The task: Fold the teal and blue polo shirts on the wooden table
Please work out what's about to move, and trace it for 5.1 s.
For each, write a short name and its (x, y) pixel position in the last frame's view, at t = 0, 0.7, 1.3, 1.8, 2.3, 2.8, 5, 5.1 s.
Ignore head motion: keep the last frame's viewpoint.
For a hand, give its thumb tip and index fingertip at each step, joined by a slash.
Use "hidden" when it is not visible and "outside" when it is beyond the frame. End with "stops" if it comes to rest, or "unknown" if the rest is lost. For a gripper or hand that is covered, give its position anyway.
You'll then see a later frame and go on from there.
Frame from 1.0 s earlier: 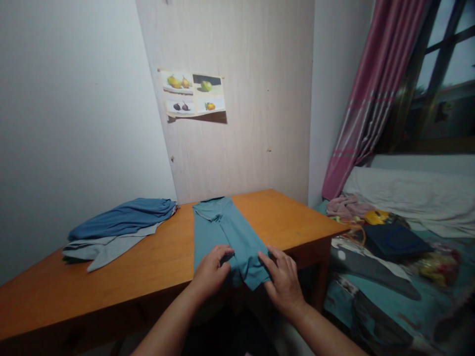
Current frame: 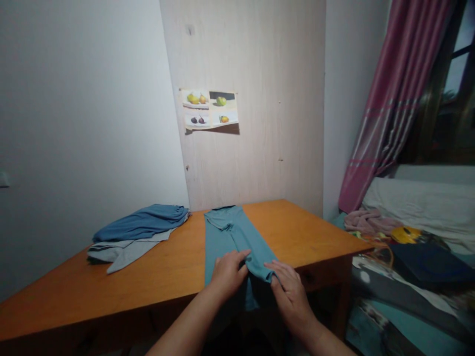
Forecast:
teal polo shirt: (233, 244) (239, 248) (239, 255) (239, 256) (239, 262) (234, 248) (228, 240) (226, 238)
right hand: (273, 279)/(264, 267) (280, 289)/(275, 292) (279, 281)/(277, 281) (277, 282)/(274, 284) (278, 292)/(274, 288) (274, 251)/(270, 248) (266, 252)/(264, 259) (266, 249)/(265, 254)

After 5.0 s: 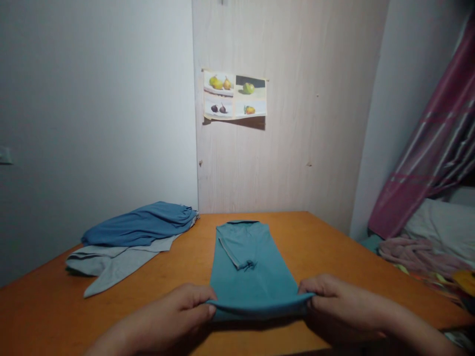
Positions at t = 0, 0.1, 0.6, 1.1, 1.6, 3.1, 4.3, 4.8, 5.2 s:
teal polo shirt: (252, 275) (253, 277) (251, 261) (250, 263) (251, 264) (249, 265) (249, 263) (247, 261) (248, 257)
left hand: (219, 315)/(215, 329) (217, 309)/(213, 327) (228, 241)/(230, 247) (226, 251)/(221, 236) (222, 257)/(228, 248) (224, 262)/(224, 244) (227, 264)/(229, 255) (230, 275)/(227, 259) (226, 293)/(232, 269)
right hand: (311, 305)/(309, 317) (316, 307)/(315, 315) (272, 244)/(274, 247) (274, 246)/(274, 233) (274, 247)/(275, 233) (275, 255)/(272, 238) (275, 254)/(270, 250) (285, 286)/(275, 267) unknown

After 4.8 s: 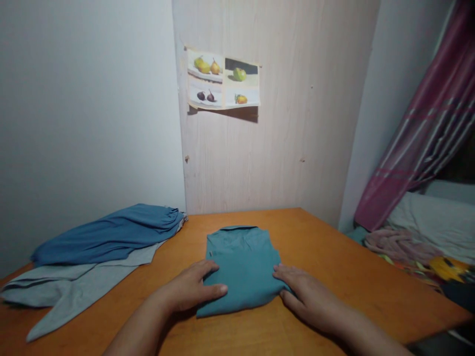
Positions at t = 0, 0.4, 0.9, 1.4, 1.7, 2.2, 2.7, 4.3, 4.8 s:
teal polo shirt: (243, 270) (244, 266) (244, 257) (245, 255) (243, 256) (251, 308) (244, 275) (245, 274) (249, 270)
left hand: (224, 291)/(220, 269) (221, 314)/(226, 282) (218, 267)/(218, 263) (221, 260)/(217, 256) (215, 274)/(218, 268) (212, 336)/(211, 323) (215, 255)/(216, 258) (234, 268)/(229, 253) (232, 275)/(228, 255)

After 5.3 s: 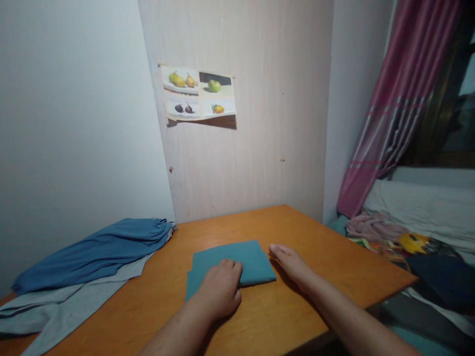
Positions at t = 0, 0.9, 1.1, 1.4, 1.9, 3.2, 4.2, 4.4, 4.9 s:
teal polo shirt: (233, 263) (227, 246) (226, 257) (227, 278) hidden (227, 294) (229, 294) (228, 294) (228, 286)
left hand: (235, 289)/(241, 276) (217, 233)/(218, 232) (213, 245)/(211, 239) (211, 288)/(205, 275) (169, 293)/(165, 295) (203, 264)/(205, 270) (203, 294)/(214, 280) (201, 296)/(212, 286) (196, 260)/(193, 269)
right hand: (270, 246)/(270, 257) (255, 265)/(225, 285) (250, 256)/(238, 255) (253, 266)/(247, 253) unknown

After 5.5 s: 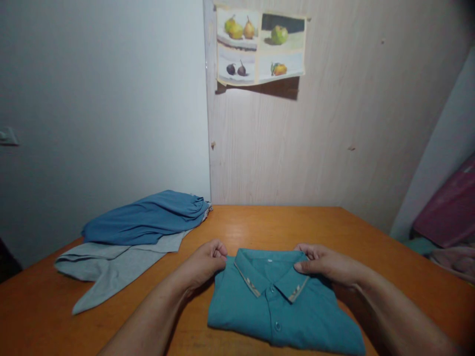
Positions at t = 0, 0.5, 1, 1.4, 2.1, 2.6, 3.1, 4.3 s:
left hand: (227, 267)/(226, 259) (227, 264)/(225, 261) (240, 253)/(243, 252) (264, 289)/(269, 264) (267, 283)/(272, 259) (274, 304)/(283, 277) unknown
right hand: (296, 271)/(295, 266) (295, 279)/(296, 276) (290, 247)/(303, 261) (284, 251)/(280, 249) (297, 238)/(293, 241) (315, 247)/(318, 256) (316, 284)/(323, 285) (310, 262)/(310, 259)

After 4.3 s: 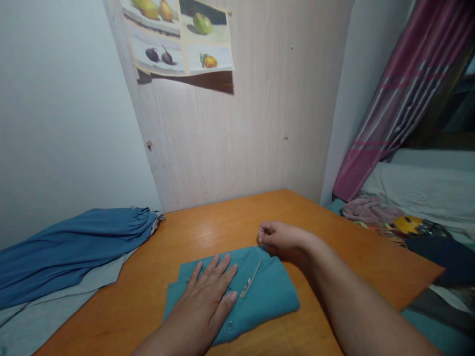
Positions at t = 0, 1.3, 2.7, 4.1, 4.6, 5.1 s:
teal polo shirt: (236, 294) (226, 298) (229, 296) (232, 291) stops
right hand: (262, 245)/(261, 243) (218, 291)/(225, 256) (220, 250)/(219, 242) (271, 259)/(270, 252) (272, 262)/(273, 256) (261, 254)/(266, 250)

